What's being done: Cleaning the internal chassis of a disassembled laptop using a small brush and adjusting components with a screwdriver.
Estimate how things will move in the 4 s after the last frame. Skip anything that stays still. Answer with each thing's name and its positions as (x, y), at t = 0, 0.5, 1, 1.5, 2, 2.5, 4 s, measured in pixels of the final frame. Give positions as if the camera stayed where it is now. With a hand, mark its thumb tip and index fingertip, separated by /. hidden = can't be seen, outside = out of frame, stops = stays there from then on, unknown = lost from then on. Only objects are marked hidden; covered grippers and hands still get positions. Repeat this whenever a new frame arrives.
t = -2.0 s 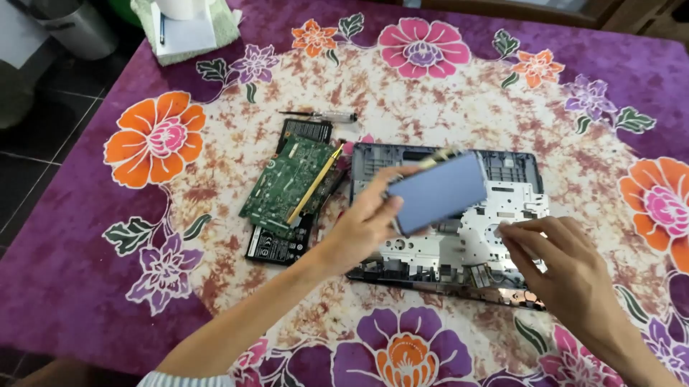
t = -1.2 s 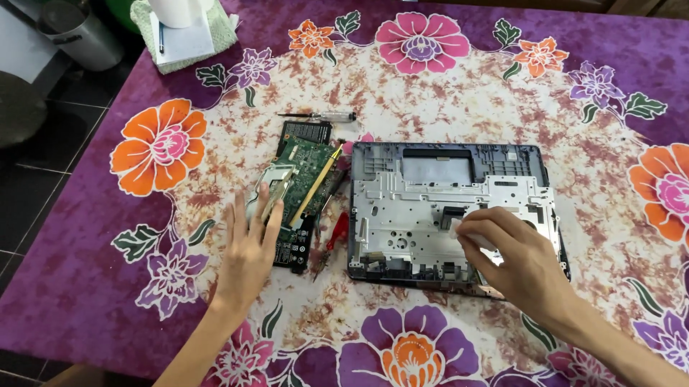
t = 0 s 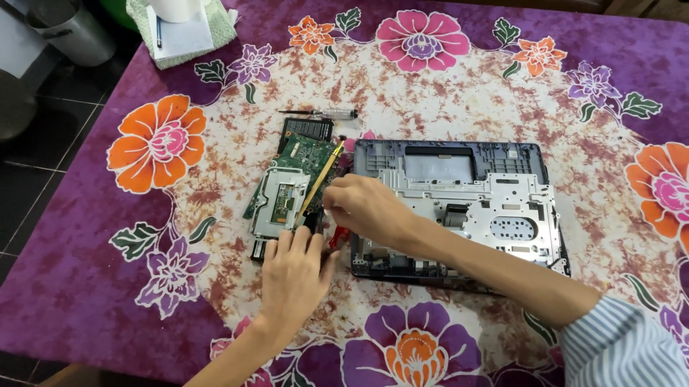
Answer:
red-handled screwdriver: (337, 239) (323, 259) (351, 238) (440, 184) (470, 165) (491, 157) (530, 154)
left hand: (340, 251)/(316, 250) (313, 276)/(300, 282) (333, 260)/(321, 259) (437, 208)/(415, 205) (368, 183)/(374, 179) (357, 186)/(366, 178) (359, 184)/(365, 183)
right hand: (337, 206)/(334, 213) (322, 214)/(332, 217) (365, 247)/(349, 233) (440, 186)/(429, 180) (480, 150)/(463, 159) (513, 132)/(491, 145) (539, 124)/(530, 142)

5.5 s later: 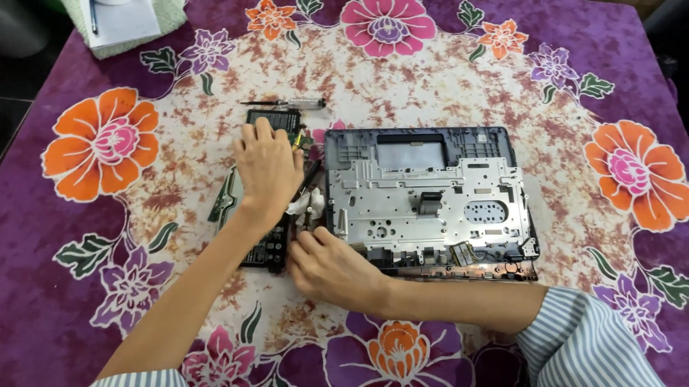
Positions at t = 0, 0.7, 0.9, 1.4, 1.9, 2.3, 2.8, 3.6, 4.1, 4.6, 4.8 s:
small yellow brush: (298, 141) (337, 147) (357, 171) (377, 103) (362, 121) (363, 121) (363, 126) (360, 123) (369, 115) stops
left hand: (298, 154)/(281, 151) (347, 137)/(346, 146) (362, 137)/(372, 149) (418, 225)/(395, 173) (426, 234)/(397, 177) (429, 236)/(399, 179) (424, 236)/(398, 177) (395, 204)/(382, 186) (404, 203)/(391, 179) stops
right hand: (306, 259)/(307, 263) (329, 219)/(309, 208) (356, 185)/(335, 176) (371, 100)/(367, 104) (354, 119)/(354, 124) (357, 122)/(352, 123) (364, 125)/(355, 133) (363, 125)/(359, 130) (362, 116)/(360, 125) stops

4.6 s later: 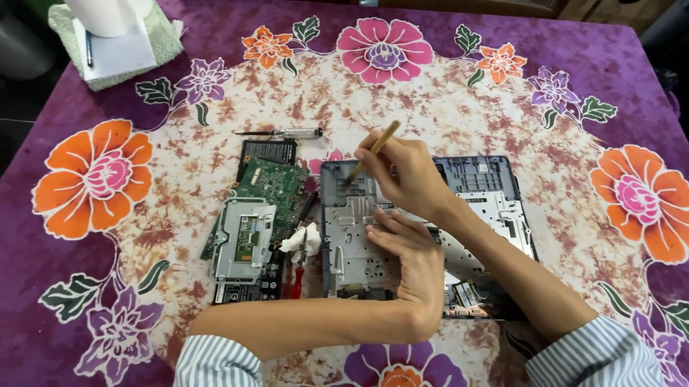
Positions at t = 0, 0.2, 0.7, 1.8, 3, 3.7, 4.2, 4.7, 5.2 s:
small yellow brush: (371, 153) (368, 152) (382, 146) (386, 146) (388, 152) (376, 160) (374, 165) (390, 141) (393, 139)
left hand: (404, 239)/(392, 213) (402, 238)/(392, 213) (317, 178)/(322, 173) (344, 210)/(330, 202) (338, 209)/(348, 163) (342, 212)/(344, 160) (342, 212)/(340, 157) (342, 200)/(346, 161) (334, 208)/(344, 162)
right hand: (360, 155)/(359, 162) (360, 155)/(358, 158) (367, 146)/(373, 154) (370, 150)/(374, 162) (376, 150)/(379, 165) (364, 167)/(363, 173) (362, 169)/(362, 179) (377, 147)/(378, 156) (379, 143)/(381, 154)

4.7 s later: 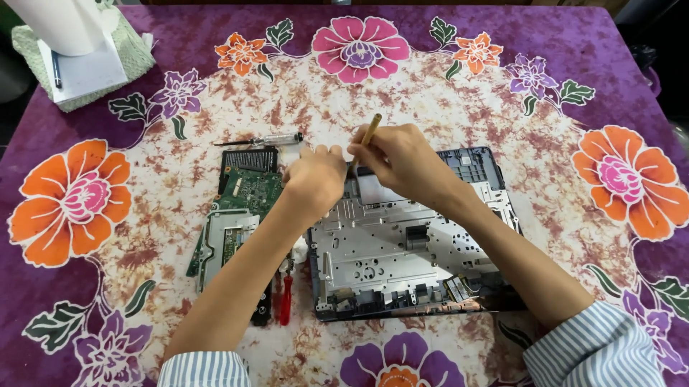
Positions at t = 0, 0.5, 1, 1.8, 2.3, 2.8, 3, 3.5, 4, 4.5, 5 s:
small yellow brush: (364, 142) (366, 140) (366, 140) (372, 135) (369, 139) (372, 133) (373, 135) (374, 132) (389, 128) (435, 148) (459, 150)
left hand: (328, 202)/(328, 163) (320, 211)/(327, 165) (321, 214)/(327, 165) (320, 213)/(328, 165) (321, 213)/(329, 165) (320, 212)/(328, 166) (318, 209)/(329, 165) (317, 208)/(329, 166) (320, 194)/(330, 160) (362, 208)/(386, 181) (362, 229)/(391, 207)
right hand: (351, 149)/(354, 158) (353, 145)/(356, 156) (351, 144)/(355, 154) (359, 139)/(363, 150) (353, 143)/(360, 155) (359, 140)/(364, 150) (356, 141)/(363, 152) (364, 144)/(373, 158) (377, 144)/(391, 156) (419, 153)/(418, 147) (436, 156)/(437, 156)

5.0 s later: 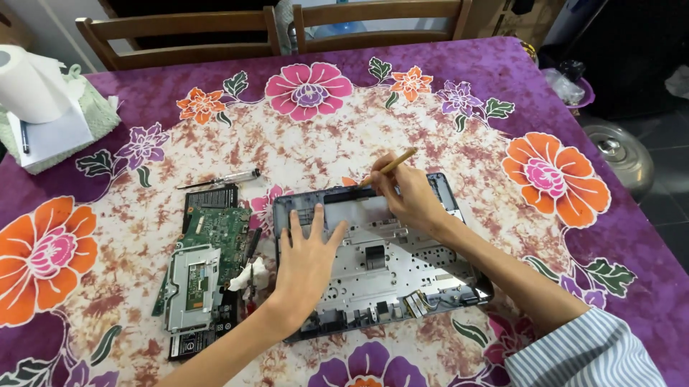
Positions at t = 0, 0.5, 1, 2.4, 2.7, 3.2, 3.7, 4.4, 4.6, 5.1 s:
small yellow brush: (388, 168) (385, 173) (386, 174) (386, 186) (387, 191) (380, 194) stops
left hand: (319, 250)/(342, 225) (328, 249)/(337, 221) (364, 250)/(367, 220) (366, 254)/(365, 219) stops
right hand: (369, 175)/(370, 175) (372, 180)/(372, 177) (377, 179)/(378, 179) (374, 186)/(372, 189) (370, 190)/(366, 187) (367, 195)/(362, 192) (364, 195)/(358, 193) (366, 192)/(360, 186) (369, 194)/(361, 194) (363, 196)/(360, 194)

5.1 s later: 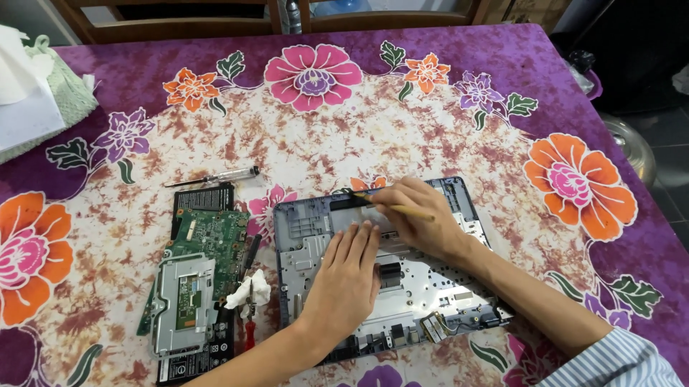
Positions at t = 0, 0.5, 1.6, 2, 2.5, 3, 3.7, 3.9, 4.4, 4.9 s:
small yellow brush: (394, 207) (385, 214) (382, 219) (386, 215) (394, 204) (411, 188) (421, 175) (431, 168) stops
right hand: (379, 206)/(375, 204) (380, 219)/(364, 206) (370, 220)/(361, 213) (374, 216)/(365, 211) (380, 205)/(372, 206) (397, 191)/(394, 194) (404, 179)/(397, 183) (416, 174)/(417, 189) (408, 176)/(401, 173) (406, 178)/(407, 186)

